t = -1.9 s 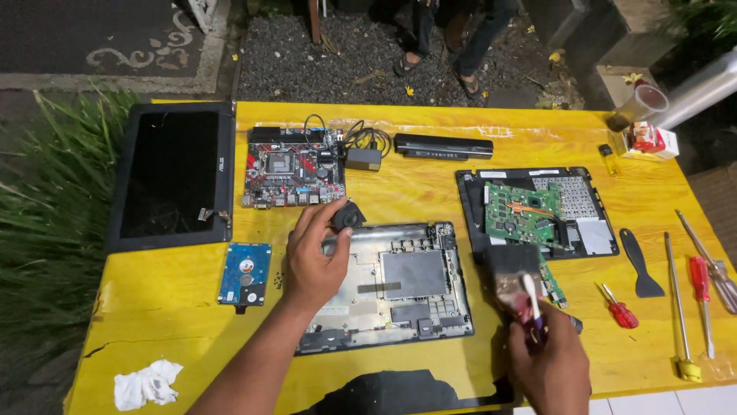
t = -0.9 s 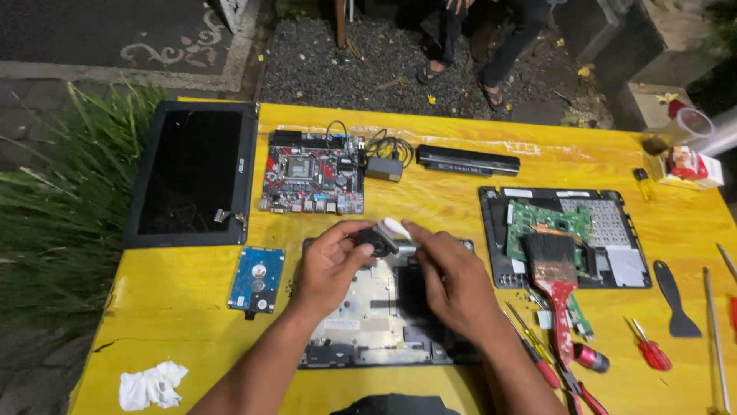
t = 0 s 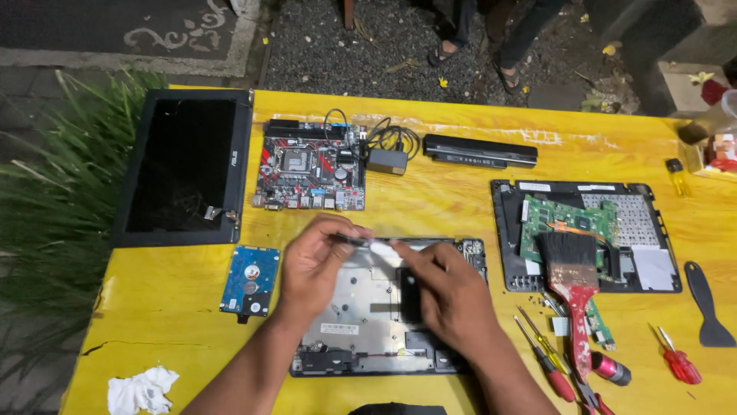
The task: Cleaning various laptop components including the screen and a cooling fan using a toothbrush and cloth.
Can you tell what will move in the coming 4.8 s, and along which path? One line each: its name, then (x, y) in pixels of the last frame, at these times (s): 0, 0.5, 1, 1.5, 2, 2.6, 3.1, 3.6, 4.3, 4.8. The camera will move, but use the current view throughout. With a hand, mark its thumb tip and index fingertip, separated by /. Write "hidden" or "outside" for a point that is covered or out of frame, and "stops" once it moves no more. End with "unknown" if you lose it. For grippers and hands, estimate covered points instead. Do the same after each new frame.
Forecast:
small black laptop cooling fan: (355, 240) (366, 243) (373, 236) (373, 237) (380, 240) (383, 243) (381, 250) (378, 243) (368, 232) (377, 237)
white and purple toothbrush: (403, 265) (418, 269) (414, 254) (420, 260) (415, 266) (412, 271) (414, 260) (426, 255) (427, 260) (403, 271)
left hand: (353, 243)/(356, 236) (364, 249)/(362, 235) (373, 258)/(368, 211) (364, 260)/(367, 215) (369, 261)/(375, 219) (370, 266)/(376, 222) (371, 266)/(378, 225) (364, 259)/(374, 220) (356, 251)/(357, 207) (356, 260)/(364, 219)
right hand: (429, 281)/(399, 243) (426, 269)/(410, 245) (421, 263)/(404, 242) (418, 263)/(411, 255) (416, 273)/(416, 263) (410, 278)/(409, 275) (416, 267)/(413, 261) (429, 262)/(425, 257) (429, 262)/(421, 253) (400, 273)/(390, 264)

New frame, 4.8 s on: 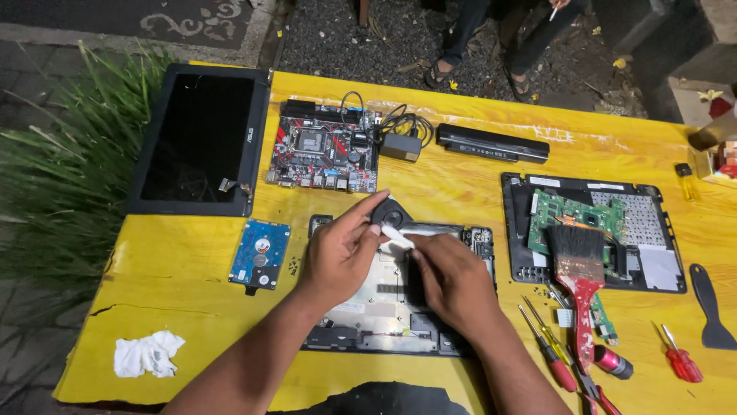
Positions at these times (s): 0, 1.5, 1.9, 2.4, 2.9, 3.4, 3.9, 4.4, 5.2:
small black laptop cooling fan: (391, 214) (394, 231) (397, 241) (394, 230) (392, 224) (392, 225) (398, 233) (390, 240) (390, 217)
white and purple toothbrush: (415, 249) (425, 245) (422, 247) (430, 244) (435, 241) (434, 236) (438, 234) (418, 253) (434, 245)
left hand: (369, 235)/(379, 196) (389, 239)/(393, 210) (401, 252)/(402, 218) (399, 255)/(390, 205) (391, 245)/(391, 203) (393, 240)/(397, 186) (393, 249)/(392, 210) (372, 231)/(390, 237) (382, 237)/(378, 199)
right hand: (412, 251)/(402, 242) (422, 244)/(409, 240) (419, 247)/(407, 240) (426, 244)/(412, 237) (433, 242)/(423, 236) (431, 239)/(421, 230) (436, 240)/(442, 236) (413, 257)/(405, 258) (437, 247)/(417, 225)

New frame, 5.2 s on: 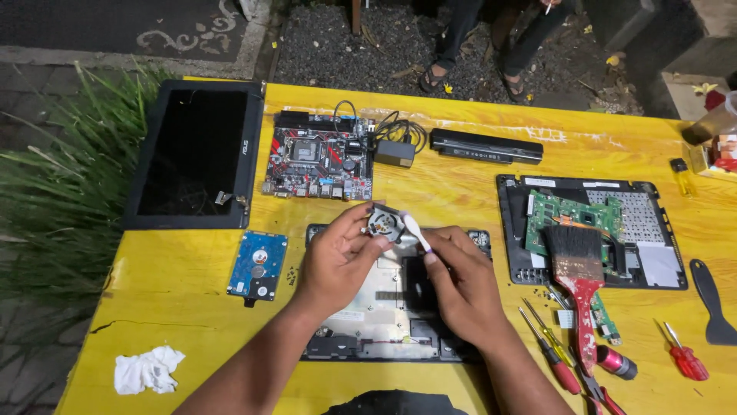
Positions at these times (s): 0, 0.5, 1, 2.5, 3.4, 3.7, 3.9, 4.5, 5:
left hand: (377, 244)/(372, 206) (374, 239)/(371, 195) (368, 238)/(360, 202) (373, 236)/(371, 212) (372, 233)/(374, 219) (370, 232)/(372, 233) (379, 242)/(378, 230) (384, 238)/(382, 236) (375, 231)/(380, 226)
right hand: (432, 252)/(411, 231) (421, 252)/(415, 241) (433, 247)/(428, 237) (422, 250)/(414, 239) (422, 255)/(416, 246) (421, 259)/(415, 250) (423, 259)/(415, 248) (428, 249)/(419, 243) (420, 253)/(412, 245)

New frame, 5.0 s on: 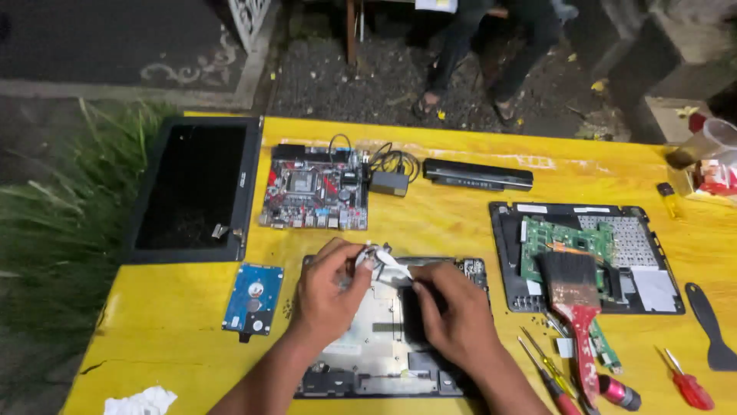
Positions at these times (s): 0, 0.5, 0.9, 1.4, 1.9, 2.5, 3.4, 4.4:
small black laptop cooling fan: (372, 259) (372, 241) (370, 245) (375, 262) (377, 260) (380, 263) (365, 252) (370, 259)
white and purple toothbrush: (412, 279) (418, 265) (420, 266) (414, 281) (419, 277) (414, 279) (400, 291) (421, 277)
left hand: (368, 264)/(373, 258) (367, 242)/(370, 238) (368, 247)/(369, 239) (371, 264)/(372, 258) (379, 276)/(378, 253) (377, 277)/(384, 253) (360, 264)/(367, 233) (359, 262)/(372, 245)
right hand: (413, 284)/(405, 277) (419, 269)/(414, 259) (426, 272)/(419, 264) (419, 287)/(412, 278) (423, 284)/(418, 274) (418, 287)/(410, 275) (407, 301)/(400, 294) (425, 285)/(419, 275)

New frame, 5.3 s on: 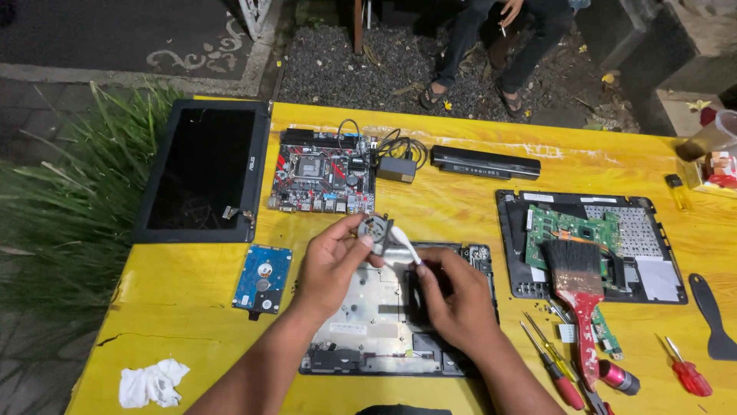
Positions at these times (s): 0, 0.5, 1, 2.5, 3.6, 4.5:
small black laptop cooling fan: (374, 233) (378, 239) (375, 239) (371, 250) (375, 244) (407, 258)
white and purple toothbrush: (417, 259) (416, 260) (423, 261) (433, 251) (446, 244) (461, 257)
left hand: (370, 241)/(367, 215) (378, 249)/(371, 223) (363, 243)/(372, 227) (369, 247)/(378, 234) (365, 244)/(377, 241) (380, 264)/(405, 250)
right hand: (421, 270)/(414, 257) (417, 270)/(414, 258) (425, 265)/(419, 257) (454, 258)/(438, 265) (450, 251)/(444, 248) (430, 263)/(426, 254)

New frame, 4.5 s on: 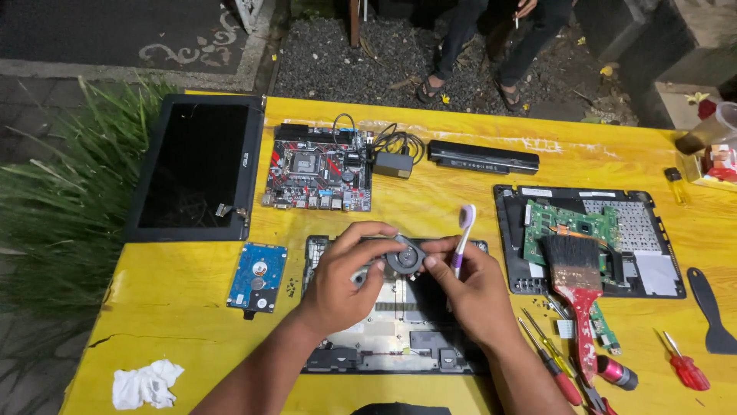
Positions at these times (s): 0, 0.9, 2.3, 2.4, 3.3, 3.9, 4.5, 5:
small black laptop cooling fan: (404, 256) (376, 238) (374, 236) (375, 237) (372, 239) (376, 244) stops
white and purple toothbrush: (458, 254) (425, 263) (414, 266) (414, 267) (416, 266) (459, 261) (448, 266) (445, 268)
left hand: (376, 262)/(401, 247) (375, 249)/(374, 229) (379, 248)/(378, 238) stops
right hand: (427, 260)/(423, 251) (421, 270)/(411, 236) (419, 277)/(405, 238) (418, 278)/(405, 237) (421, 275)/(407, 238) (432, 258)/(430, 264) (422, 270)/(426, 281) (419, 272)/(422, 281)

